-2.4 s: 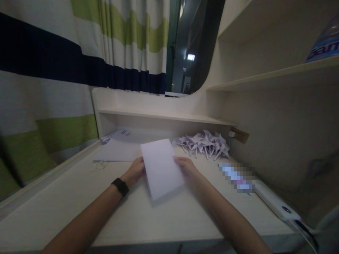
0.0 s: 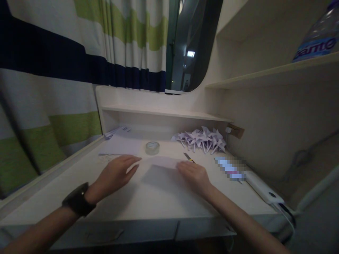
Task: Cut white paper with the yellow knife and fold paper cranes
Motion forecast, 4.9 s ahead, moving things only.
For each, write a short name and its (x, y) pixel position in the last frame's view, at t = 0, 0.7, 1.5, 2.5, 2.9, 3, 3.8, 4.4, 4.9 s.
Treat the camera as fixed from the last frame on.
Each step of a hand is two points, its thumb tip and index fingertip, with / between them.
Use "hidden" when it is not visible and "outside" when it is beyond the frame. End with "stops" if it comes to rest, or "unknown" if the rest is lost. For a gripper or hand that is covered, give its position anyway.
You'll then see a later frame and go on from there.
white paper sheet: (160, 163) (169, 181) (169, 180) (167, 185) (166, 187) (166, 187) (164, 182) stops
yellow utility knife: (191, 161) (194, 164) (198, 161) (193, 158) (193, 158) (192, 158) (191, 164) (191, 175) (193, 182)
left hand: (139, 168)/(143, 162) (167, 182)/(172, 176) (174, 174)/(183, 169) (180, 183)/(174, 170) (177, 183)/(175, 169) (176, 180)/(175, 170) (171, 163)/(173, 165) (172, 164)/(172, 166) (170, 165)/(170, 168)
right hand: (182, 173)/(175, 169) (190, 165)/(195, 161) (195, 163)/(196, 161) (194, 161)/(192, 155) (194, 162)/(192, 155) (193, 162)/(192, 155) (193, 169)/(188, 166) (194, 183)/(185, 178) (193, 189)/(186, 185)

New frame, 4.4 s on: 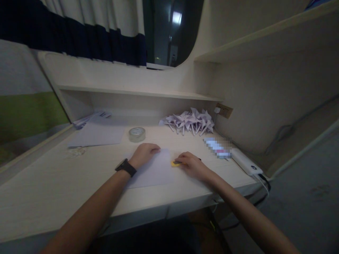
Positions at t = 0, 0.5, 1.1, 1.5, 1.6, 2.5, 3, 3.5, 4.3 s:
white paper sheet: (154, 170) (152, 170) (149, 168) (147, 168) (147, 169) (146, 169) (145, 170) (146, 170) (143, 175)
yellow utility knife: (180, 163) (180, 170) (181, 173) (180, 174) (181, 175) (180, 176) (180, 175) (182, 178) (183, 177)
left hand: (159, 150)/(160, 152) (157, 151)/(158, 154) (164, 174)/(171, 165) unknown
right hand: (183, 166)/(174, 163) (183, 173)/(175, 170) (178, 177)/(174, 174) (178, 177)/(174, 175) (177, 178)/(174, 175) (177, 179)/(173, 177) (176, 180)/(171, 177) (179, 183)/(174, 182) (179, 183)/(174, 182)

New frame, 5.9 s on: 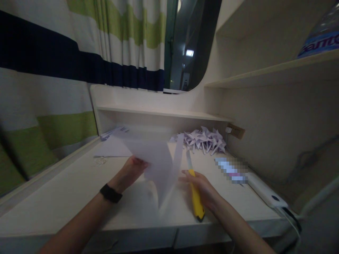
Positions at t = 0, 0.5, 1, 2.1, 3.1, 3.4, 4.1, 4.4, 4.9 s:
white paper sheet: (157, 164) (151, 175) (155, 187) (163, 189) (163, 185) (163, 185) (158, 183) stops
yellow utility knife: (195, 191) (189, 196) (198, 191) (199, 197) (192, 189) (193, 191) (192, 192) stops
right hand: (185, 173)/(183, 174) (177, 179)/(177, 176) (182, 180)/(185, 175) (182, 184)/(185, 182) (189, 192)/(184, 190) (189, 193)/(185, 190) (188, 194)/(184, 191) stops

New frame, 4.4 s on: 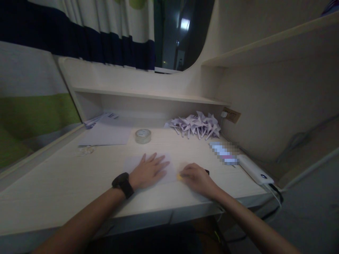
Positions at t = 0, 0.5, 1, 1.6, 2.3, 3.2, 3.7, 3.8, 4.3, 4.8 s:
white paper sheet: (151, 170) (150, 171) (148, 171) (149, 171) (149, 171) (148, 172) (148, 173) (149, 173) (147, 174) (146, 175)
yellow utility knife: (186, 176) (187, 177) (186, 178) (185, 178) (185, 179) (185, 179) (189, 185) stops
left hand: (166, 173)/(170, 163) (168, 174)/(174, 167) (172, 180)/(178, 172) (160, 175)/(165, 165) (160, 176)/(164, 165) unknown
right hand: (182, 179)/(179, 175) (183, 180)/(180, 177) (183, 181)/(180, 178) (182, 181)/(179, 180) (182, 181)/(178, 179) (182, 183)/(178, 181) (185, 191)/(182, 188) (185, 191)/(182, 188) (187, 190)/(184, 185) (187, 188)/(185, 184)

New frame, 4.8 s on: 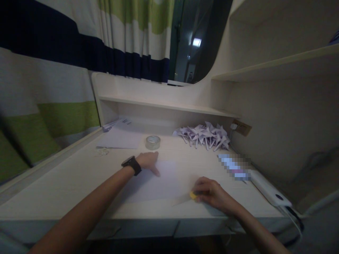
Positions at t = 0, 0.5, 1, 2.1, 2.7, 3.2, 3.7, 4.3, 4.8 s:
white paper sheet: (154, 181) (154, 176) (159, 174) (162, 174) (160, 176) stops
yellow utility knife: (197, 194) (199, 192) (199, 191) (197, 179) (187, 183) (185, 184) (185, 186) (185, 188) (185, 190)
left hand: (158, 177)/(156, 161) (160, 161)/(155, 164) (160, 157)/(163, 156) (159, 155)/(160, 157) (160, 158)/(160, 156) (170, 178)/(174, 170) (170, 181)/(174, 170) (170, 181)/(176, 172) (168, 180)/(173, 170)
right hand: (194, 199)/(191, 195) (197, 197)/(194, 194) (197, 196)/(194, 192) (186, 182)/(185, 181) (190, 185)/(185, 170) (187, 184)/(182, 183) (194, 189)/(183, 182) (199, 193)/(182, 186) (198, 196)/(182, 189)

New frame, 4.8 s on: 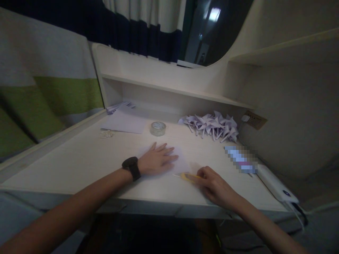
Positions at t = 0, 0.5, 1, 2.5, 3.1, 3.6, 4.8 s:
white paper sheet: (163, 162) (163, 161) (163, 162) (161, 162) (164, 166) (163, 166) (170, 138)
yellow utility knife: (190, 178) (189, 178) (188, 178) (183, 187) (204, 163) (204, 163) (228, 178)
left hand: (173, 167)/(179, 158) (166, 169)/(173, 160) (166, 169)/(172, 160) (166, 168)/(171, 158) (169, 181)/(175, 171) (163, 175)/(178, 171) (153, 127)/(153, 132)
right hand: (203, 185)/(188, 177) (200, 183)/(186, 175) (196, 183)/(184, 178) (195, 191)/(180, 188) (210, 168)/(204, 161) (210, 170)/(204, 161) (196, 133)/(192, 134)

